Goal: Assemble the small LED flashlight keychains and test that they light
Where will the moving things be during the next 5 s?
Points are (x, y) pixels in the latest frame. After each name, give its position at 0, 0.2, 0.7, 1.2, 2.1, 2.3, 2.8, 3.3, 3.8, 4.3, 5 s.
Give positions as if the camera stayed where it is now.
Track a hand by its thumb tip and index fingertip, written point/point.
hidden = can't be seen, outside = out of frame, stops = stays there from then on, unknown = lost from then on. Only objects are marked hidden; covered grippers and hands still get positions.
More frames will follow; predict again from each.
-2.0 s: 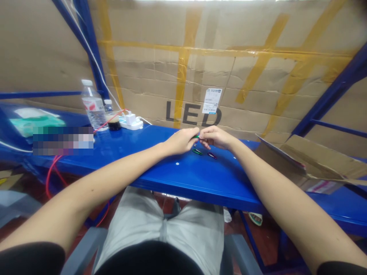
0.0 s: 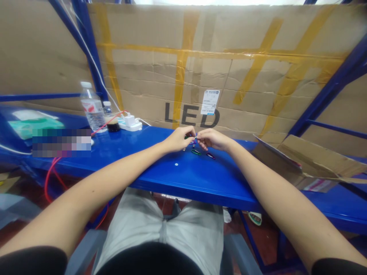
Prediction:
green mini flashlight body: (191, 136) (191, 136) (190, 139) (190, 140) (193, 136) (192, 136) (193, 136) (191, 136) (192, 137) (188, 134) (184, 132)
left hand: (194, 138)/(195, 138) (195, 137)/(196, 136) (191, 140)/(189, 142) (193, 140)/(191, 142) (193, 137)/(193, 140) (193, 138)/(193, 139) (193, 138)/(192, 140) (192, 138)/(193, 138) (195, 138)/(196, 137) (192, 135)/(193, 134) (188, 133)/(189, 133)

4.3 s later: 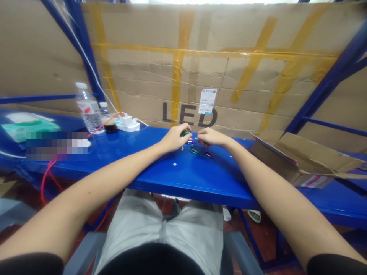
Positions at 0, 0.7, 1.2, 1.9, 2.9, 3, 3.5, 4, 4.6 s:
green carabiner clip with end cap: (194, 151) (193, 147) (194, 142) (195, 140) hidden hidden hidden (195, 137) (196, 139)
right hand: (198, 141)/(200, 143) (194, 146)/(194, 146) (191, 138)/(191, 141) (193, 138)/(200, 135) (196, 138)/(198, 142) (197, 138)/(199, 142) (196, 138)/(197, 142) (195, 136)/(199, 137) (194, 135)/(193, 140)

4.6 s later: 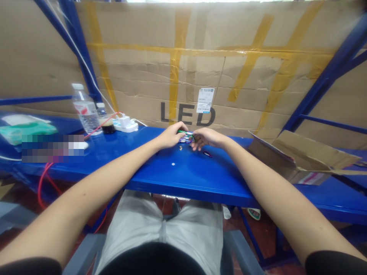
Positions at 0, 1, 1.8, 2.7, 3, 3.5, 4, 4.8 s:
left hand: (185, 133)/(187, 132) (192, 132)/(188, 128) (174, 112)/(191, 126) (174, 112)/(191, 126) stops

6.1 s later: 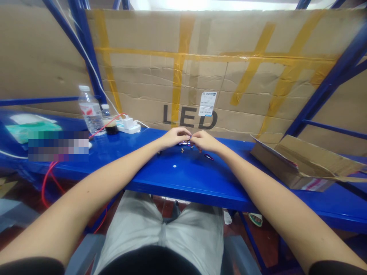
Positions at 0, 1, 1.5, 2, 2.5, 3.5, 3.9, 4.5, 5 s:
green mini flashlight body: (187, 138) (184, 142) (184, 145) stops
left hand: (192, 137)/(192, 136) (183, 142)/(181, 141) (178, 145)/(179, 144) (178, 146)/(178, 145) (170, 142)/(165, 141) (180, 146)/(184, 148) (177, 148)/(180, 149) (179, 145)/(182, 146) (189, 137)/(191, 138)
right hand: (190, 139)/(193, 145) (193, 145)/(190, 140) (193, 145)/(189, 142) (192, 143)/(188, 141) (195, 139)/(191, 138) (195, 139)/(195, 137) (195, 140)/(195, 137) (192, 143)/(189, 142) (191, 143)/(188, 143)

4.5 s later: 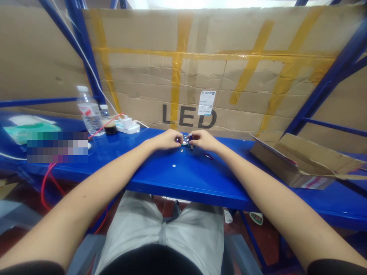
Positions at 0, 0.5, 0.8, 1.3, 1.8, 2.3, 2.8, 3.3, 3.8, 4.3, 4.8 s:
purple mini flashlight body: (193, 137) (193, 138) (193, 138) (192, 136) (192, 136) (192, 136) (193, 134) (190, 143) stops
left hand: (178, 145)/(182, 145) (188, 137)/(190, 138) (189, 137)/(190, 138) (189, 137)/(191, 137) (189, 137)/(191, 137) (189, 138)/(191, 139) (180, 148)/(185, 149) (177, 148)/(179, 149) (176, 150)/(181, 151) (184, 142)/(188, 141) (185, 146)/(188, 148)
right hand: (191, 142)/(188, 142) (191, 143)/(188, 143) (190, 142)/(187, 142) (191, 138)/(187, 140) (191, 138)/(188, 140) (192, 138)/(188, 140) (192, 139)/(188, 137) (190, 149)/(184, 148) (191, 152)/(186, 153) (191, 151)/(187, 152) (191, 151)/(189, 151)

